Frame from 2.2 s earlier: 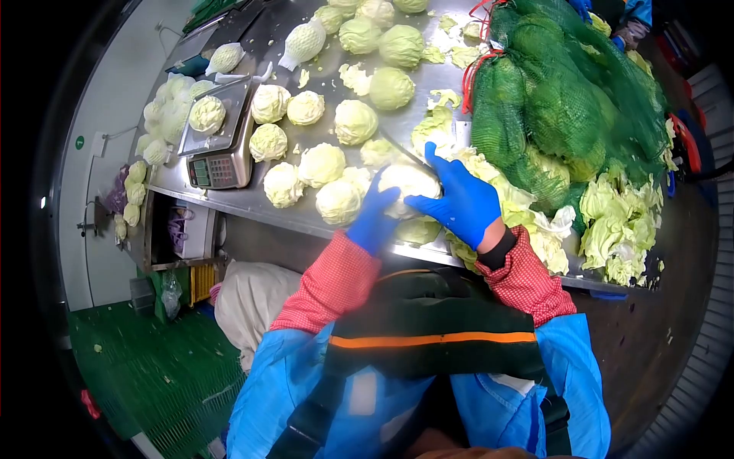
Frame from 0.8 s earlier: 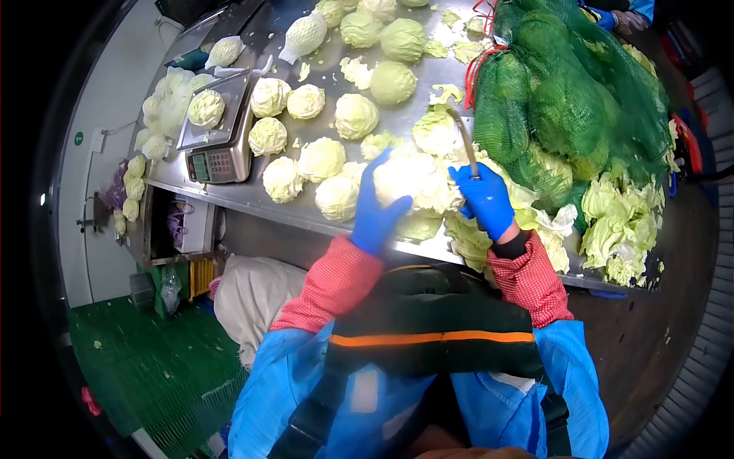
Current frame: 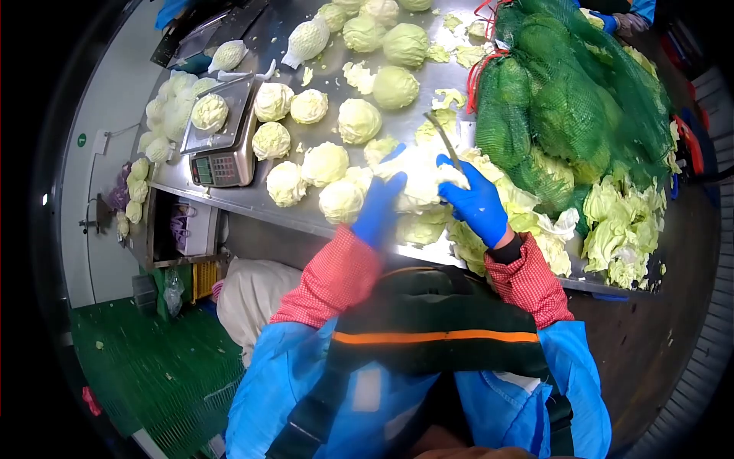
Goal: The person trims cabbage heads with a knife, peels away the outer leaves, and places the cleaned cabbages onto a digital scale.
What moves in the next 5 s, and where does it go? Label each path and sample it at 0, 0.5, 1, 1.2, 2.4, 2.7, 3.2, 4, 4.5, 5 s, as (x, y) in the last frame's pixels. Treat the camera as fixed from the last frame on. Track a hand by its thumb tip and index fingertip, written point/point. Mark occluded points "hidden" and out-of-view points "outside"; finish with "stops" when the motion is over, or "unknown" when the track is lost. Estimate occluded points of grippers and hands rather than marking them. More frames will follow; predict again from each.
curved knife: (445, 140) (420, 141) (469, 155) (448, 140) (438, 156) (410, 192) (424, 184) (424, 186) (427, 192) (443, 247)
pale cabbage head: (415, 176) (409, 170) (406, 177) (420, 177) (347, 155) (287, 132) hidden hidden hidden hidden
leafy green cabbage head: (406, 45) (406, 45) (406, 45) (406, 45) (406, 45) (406, 45) (406, 39) (370, 44) (336, 68) (336, 68)
left hand: (401, 171)/(408, 152) (407, 170)/(396, 146) (379, 167)/(413, 159) (388, 163)/(422, 155) (334, 137)/(349, 127) (304, 134)/(280, 109) (414, 56)/(382, 20) (380, 57)/(350, 25) (348, 36)/(323, 14) (345, 22)/(330, 1)
right hand: (440, 186)/(445, 164) (414, 190)/(450, 140) (461, 185)/(487, 150) (430, 187)/(452, 142) (427, 169)/(431, 171) (416, 207)/(428, 185) (435, 199)/(441, 198) (437, 199)/(441, 199) (439, 204)/(442, 202) (457, 255)/(456, 261)

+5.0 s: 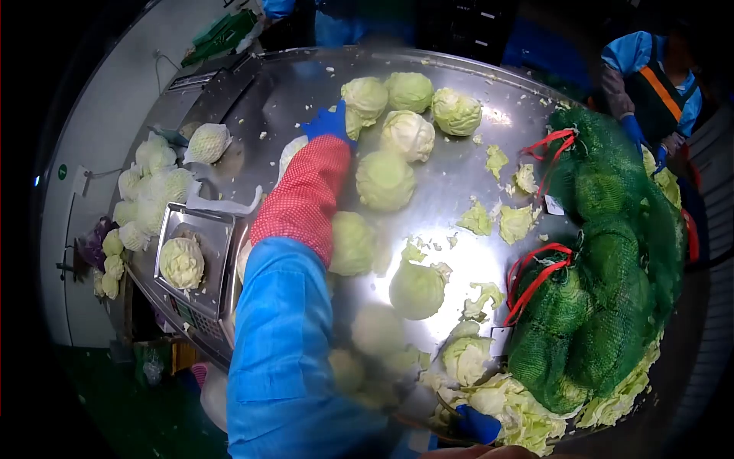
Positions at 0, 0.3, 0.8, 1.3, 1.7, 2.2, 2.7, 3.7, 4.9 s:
curved knife: (447, 406) (447, 400) (504, 371) (473, 397) (466, 388) (471, 403) (477, 419) (466, 424) (467, 415)
light green cabbage head: (350, 119) (371, 126) (463, 386) (451, 405) (454, 395) (434, 407) (427, 417) (435, 451) (455, 413)
left hand: (359, 144)/(341, 102) (376, 129)/(347, 100) (436, 415)/(432, 374) (458, 424)/(437, 387) (468, 412)/(443, 375) (432, 424)/(415, 387) (440, 430)/(415, 400) outside/(429, 420) (468, 428)/(450, 392)
right hand: (461, 415)/(459, 418) (460, 413)/(460, 411) (491, 403)/(484, 385) (483, 419)/(481, 412) (479, 408)/(480, 407) (464, 394)/(473, 378) (472, 446)/(489, 424) (462, 454)/(476, 420) (476, 435)/(479, 433)

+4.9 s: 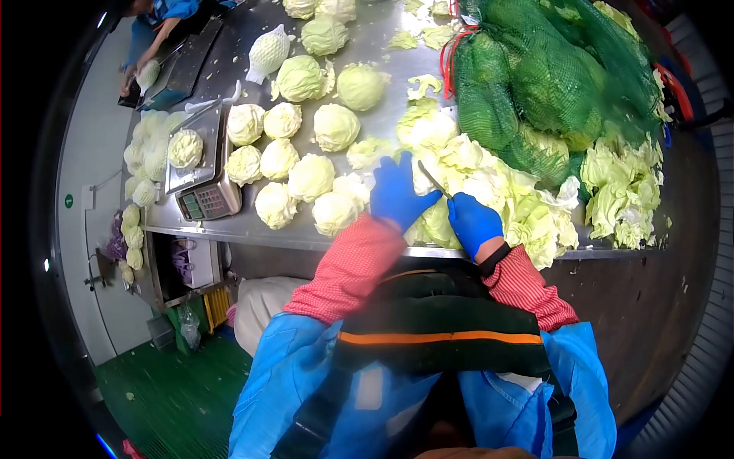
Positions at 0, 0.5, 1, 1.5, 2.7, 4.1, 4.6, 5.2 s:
curved knife: (432, 179) hidden hidden hidden (408, 132) (397, 88) (425, 77) hidden
light green cabbage head: (420, 181) (425, 178) (429, 175) (408, 168) (414, 186) (349, 159) (326, 152) (300, 119)
pile of loose cabbage leaves: (509, 201) (509, 201) (509, 201) (509, 201) (509, 201) (509, 201) (509, 201) (501, 221)
left hand: (439, 196)/(404, 152) (439, 198)/(401, 157) (378, 176)/(378, 161) (412, 171)/(387, 148) (380, 172)/(419, 167) (333, 168)/(311, 134) (298, 150)/(294, 132) (506, 169)/(542, 130)
right hand: (452, 205)/(457, 206) (452, 170)/(463, 171) (446, 162)/(457, 160) (452, 160)/(462, 157) (428, 176)/(420, 152) (379, 139)/(375, 135) (393, 129)/(401, 128) (384, 208)/(391, 195)

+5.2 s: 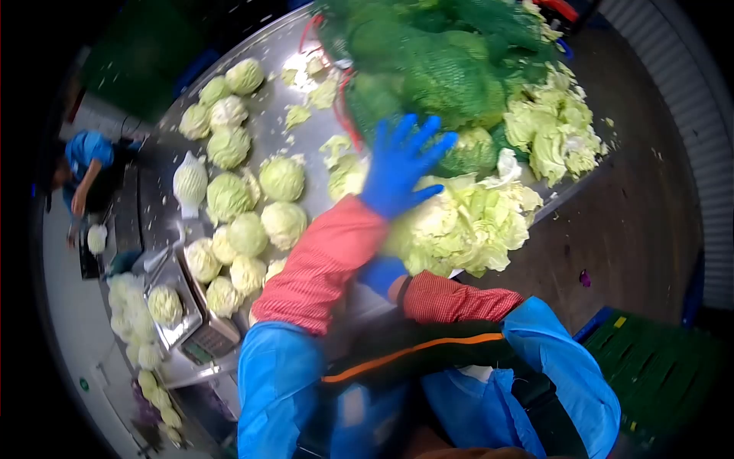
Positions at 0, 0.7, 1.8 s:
pile of loose cabbage leaves: (464, 224) (533, 175) hidden
left hand: (439, 187)/(450, 138) (443, 123)/(457, 84) (442, 241)/(416, 223)
right hand: (359, 275)/(359, 260) (533, 140)/(532, 131) (433, 203)/(434, 203)

